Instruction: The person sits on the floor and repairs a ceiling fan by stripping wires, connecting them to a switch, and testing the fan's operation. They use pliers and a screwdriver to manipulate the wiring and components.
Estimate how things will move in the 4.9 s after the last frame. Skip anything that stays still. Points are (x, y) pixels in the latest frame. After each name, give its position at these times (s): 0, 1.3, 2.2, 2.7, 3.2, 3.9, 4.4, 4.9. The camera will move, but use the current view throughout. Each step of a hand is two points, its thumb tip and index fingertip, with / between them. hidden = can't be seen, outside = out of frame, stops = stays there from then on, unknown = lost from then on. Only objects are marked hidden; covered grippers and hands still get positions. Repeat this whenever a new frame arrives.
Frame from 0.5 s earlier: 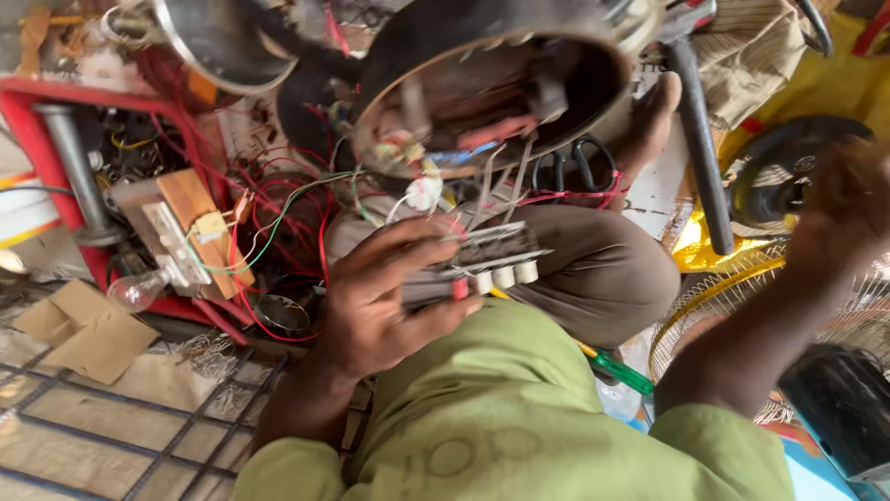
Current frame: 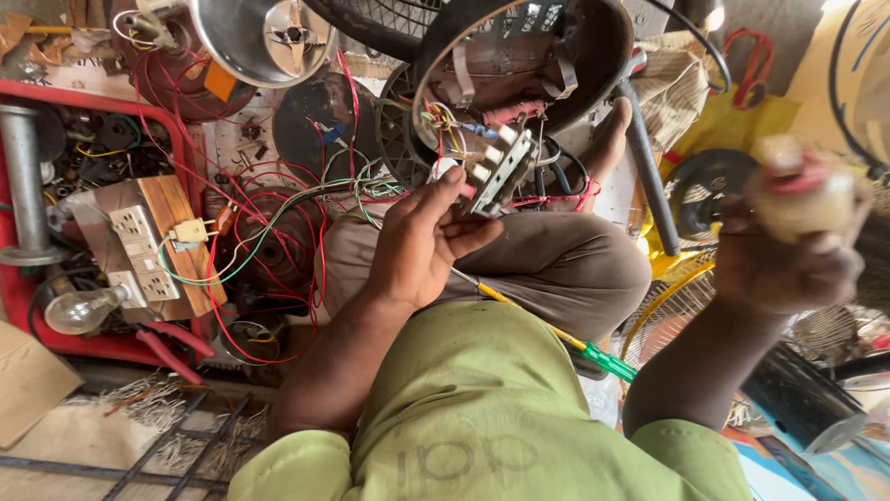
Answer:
push-button switch assembly: (498, 171) (476, 157) (474, 168) (477, 167) (475, 166) (504, 173) (497, 180) (497, 180)
oil bottle with red cap: (802, 198) (598, 186) (617, 185) (628, 163) (618, 158) (697, 196) (743, 217) (710, 201)
steel mixer jar: (264, 31) (264, 31) (264, 31) (264, 31) (264, 31) (264, 31) (264, 31) (322, 146)
left hand: (447, 180)/(469, 191) (424, 162)/(456, 179) (424, 167)/(457, 188) (425, 170)/(460, 189) (426, 169)/(458, 187) (447, 164)/(484, 184) (318, 118)/(334, 130) (325, 171)/(334, 167)
right hand: (828, 242)/(820, 189) (616, 218)/(678, 161) (635, 209)/(690, 158) (644, 187)/(699, 149) (636, 183)/(689, 144) (705, 194)/(696, 154) (733, 202)/(701, 167) (692, 164)/(661, 135)

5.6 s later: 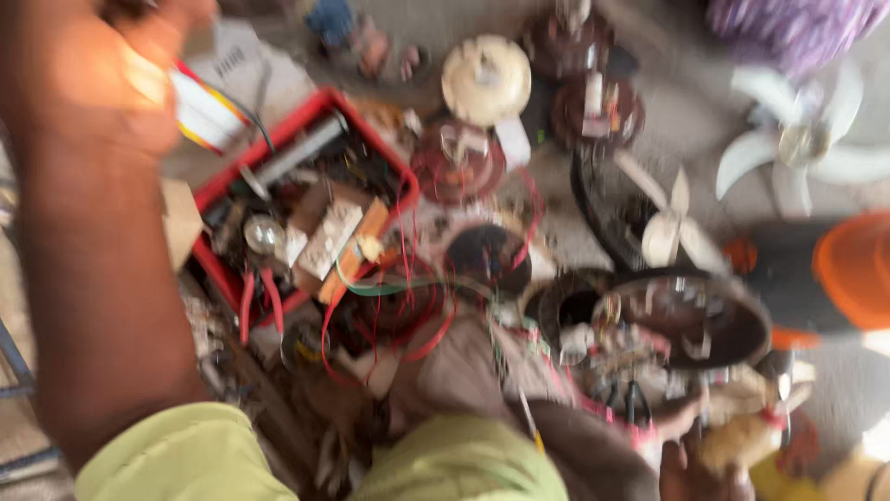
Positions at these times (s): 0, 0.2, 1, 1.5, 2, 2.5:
oil bottle with red cap: (740, 441) (716, 444) (707, 446) outside (784, 494) (731, 447)
steel mixer jar: (418, 149) (359, 110) (526, 205) (623, 198) stops
green and yellow screwdriver: (538, 440) (538, 440) (538, 440) (560, 473) hidden hidden
left hand: outside (291, 36)/(311, 39) (486, 194)/(487, 188) (524, 424)/(508, 407) (337, 175)/(333, 164) (370, 189)/(367, 178)
right hand: (730, 448)/(721, 412) (719, 481)/(709, 446) (687, 469)/(707, 436) outside outside/(773, 490) (700, 458)/(733, 442)

